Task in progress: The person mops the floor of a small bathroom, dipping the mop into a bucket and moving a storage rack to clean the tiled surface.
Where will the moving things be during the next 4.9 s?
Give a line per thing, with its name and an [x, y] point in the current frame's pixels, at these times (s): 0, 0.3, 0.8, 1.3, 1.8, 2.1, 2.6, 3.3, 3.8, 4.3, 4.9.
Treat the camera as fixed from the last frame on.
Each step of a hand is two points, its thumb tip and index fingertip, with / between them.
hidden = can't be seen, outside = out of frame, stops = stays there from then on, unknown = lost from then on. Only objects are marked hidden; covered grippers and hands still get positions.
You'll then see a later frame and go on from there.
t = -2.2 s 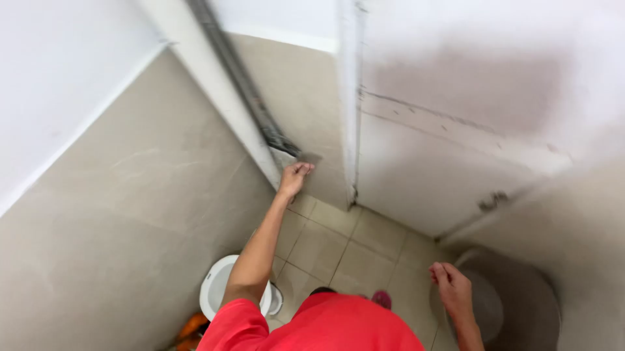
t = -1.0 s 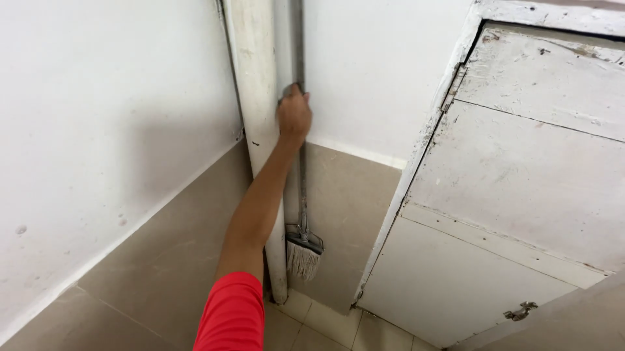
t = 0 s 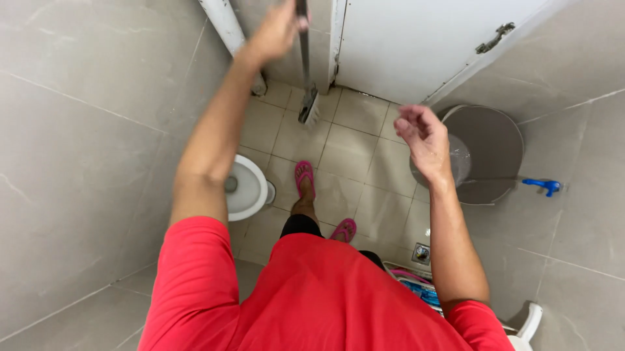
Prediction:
string mop with long metal handle: [305, 49] [374, 143] [337, 167] [359, 116] [366, 157] [377, 158] [366, 135] [367, 120] [516, 132] [495, 139] [370, 103]
left hand: [301, 20]/[298, 13] [359, 155]/[363, 142] [348, 168]/[346, 161] [359, 122]/[367, 99] [381, 167]/[381, 146] [387, 168]/[383, 160] [381, 143]/[377, 148] [387, 116]/[379, 132] [531, 142]/[540, 130] [537, 159]/[542, 146] [381, 117]/[377, 114]
right hand: [400, 121]/[401, 109] [434, 119]/[463, 77] [583, 269]/[515, 228] outside [442, 198]/[438, 204] [450, 212]/[454, 217] [439, 182]/[444, 186] [462, 144]/[470, 150] outside outside [470, 118]/[478, 123]

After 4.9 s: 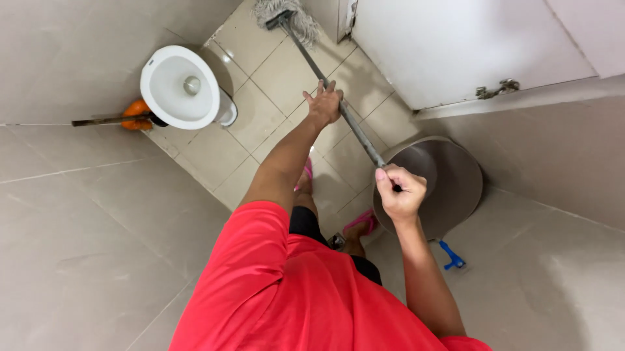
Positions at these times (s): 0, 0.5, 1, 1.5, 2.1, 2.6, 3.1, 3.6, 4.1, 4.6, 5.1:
string mop with long metal handle: [325, 85] [447, 198] [368, 129] [252, 34] [380, 185] [406, 215] [240, 109] [246, 144] [343, 239] [326, 228] [239, 131]
left hand: [341, 105]/[341, 100] [483, 238]/[475, 228] [386, 157]/[401, 153] [300, 56]/[292, 51] [427, 204]/[413, 193] [433, 236]/[447, 230] [272, 131]/[277, 120] [292, 157]/[286, 147] [398, 235]/[384, 235] [380, 226]/[365, 234] [286, 149]/[286, 152]
right hand: [379, 170]/[385, 181] outside [525, 271]/[533, 255] [294, 83]/[296, 91] [569, 292]/[558, 317] outside [295, 178]/[296, 188] [306, 222]/[311, 232] outside outside [318, 227]/[316, 233]

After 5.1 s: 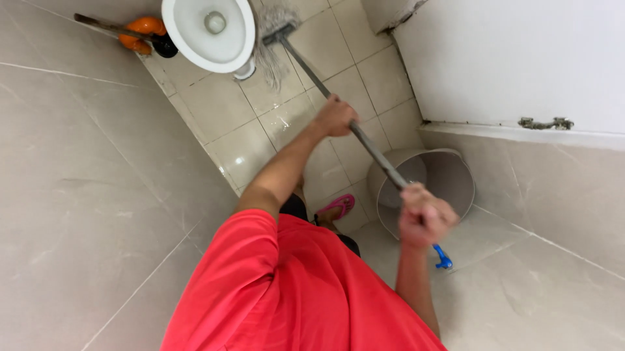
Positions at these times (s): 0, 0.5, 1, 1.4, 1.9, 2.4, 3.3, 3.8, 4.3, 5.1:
string mop with long metal handle: [328, 96] [300, 112] [375, 213] [321, 217] [206, 143] [284, 179] [309, 169] [244, 137] [328, 183] [272, 197]
left hand: [346, 126]/[345, 130] [325, 134]/[316, 129] [405, 221]/[397, 215] [352, 202]/[348, 206] [237, 133]/[237, 143] [327, 161]/[313, 170] [332, 183]/[332, 177] [277, 147]/[276, 147] [376, 183]/[365, 185] [305, 148]/[312, 157]
right hand: [430, 210]/[419, 214] [345, 215]/[343, 221] [555, 313]/[534, 315] [473, 327]/[458, 325] [273, 239]/[286, 236] [398, 270]/[399, 268] [429, 233]/[424, 242] [345, 189]/[338, 183] [468, 233]/[450, 211] [397, 187]/[372, 177]

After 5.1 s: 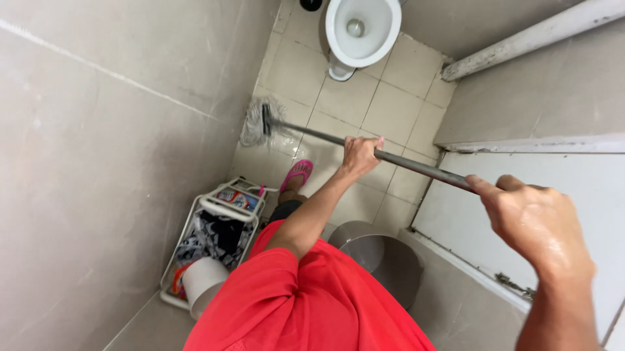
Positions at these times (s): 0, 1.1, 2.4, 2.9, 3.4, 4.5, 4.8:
string mop with long metal handle: [344, 142] [350, 111] [331, 80] [329, 155] [321, 183] [318, 105] [323, 132]
left hand: [383, 140]/[376, 153] [364, 153]/[361, 150] [325, 120]/[329, 117] [328, 176]/[325, 171] [325, 202]/[325, 211] [322, 137]/[320, 142] [328, 171]/[327, 170]
right hand: [497, 194]/[474, 178] [414, 220]/[410, 207] [352, 167]/[353, 168] [371, 320]/[365, 312] [314, 343]/[301, 341] [310, 194]/[306, 207] [318, 255]/[323, 246]

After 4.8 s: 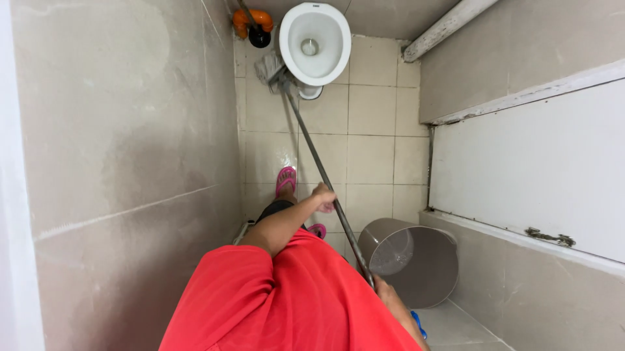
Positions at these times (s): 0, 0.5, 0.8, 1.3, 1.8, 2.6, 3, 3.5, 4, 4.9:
string mop with long metal handle: [320, 168] [319, 173] [329, 175] [350, 224] [393, 211] [377, 180] [379, 146] [413, 215] [392, 236] [429, 216]
left hand: [337, 198]/[335, 197] [326, 225]/[326, 227] [317, 220]/[319, 218] [303, 204]/[305, 202] [303, 178]/[305, 178] [392, 188]/[376, 181] [379, 199]/[371, 184] [401, 252]/[426, 242] [389, 280]/[392, 279] [414, 254]/[435, 245]
right hand: [360, 286]/[361, 274] [332, 241]/[330, 239] [339, 237]/[336, 238] [410, 332]/[404, 328] outside/[546, 342] [424, 320]/[422, 315] [379, 216]/[370, 220] [473, 350]/[462, 341] outside [472, 332]/[472, 325]

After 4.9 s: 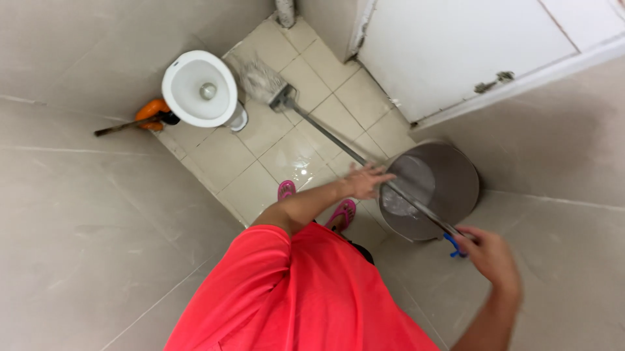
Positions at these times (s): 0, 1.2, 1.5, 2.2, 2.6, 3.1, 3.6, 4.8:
string mop with long metal handle: [361, 162] [301, 86] [375, 146] [388, 192] [301, 100] [294, 85] [370, 101] [399, 88]
left hand: [380, 200]/[394, 177] [319, 117]/[324, 102] [395, 185]/[416, 167] [394, 237]/[391, 231] [317, 139]/[316, 134] [319, 119]/[312, 119] [394, 127]/[379, 136] [346, 116]/[350, 100]
right hand: [458, 238]/[459, 230] [340, 152]/[339, 138] [448, 238]/[448, 225] [430, 318]/[433, 313] [334, 172]/[336, 166] [322, 164]/[323, 165] [460, 171]/[433, 191] [330, 38]/[302, 40]

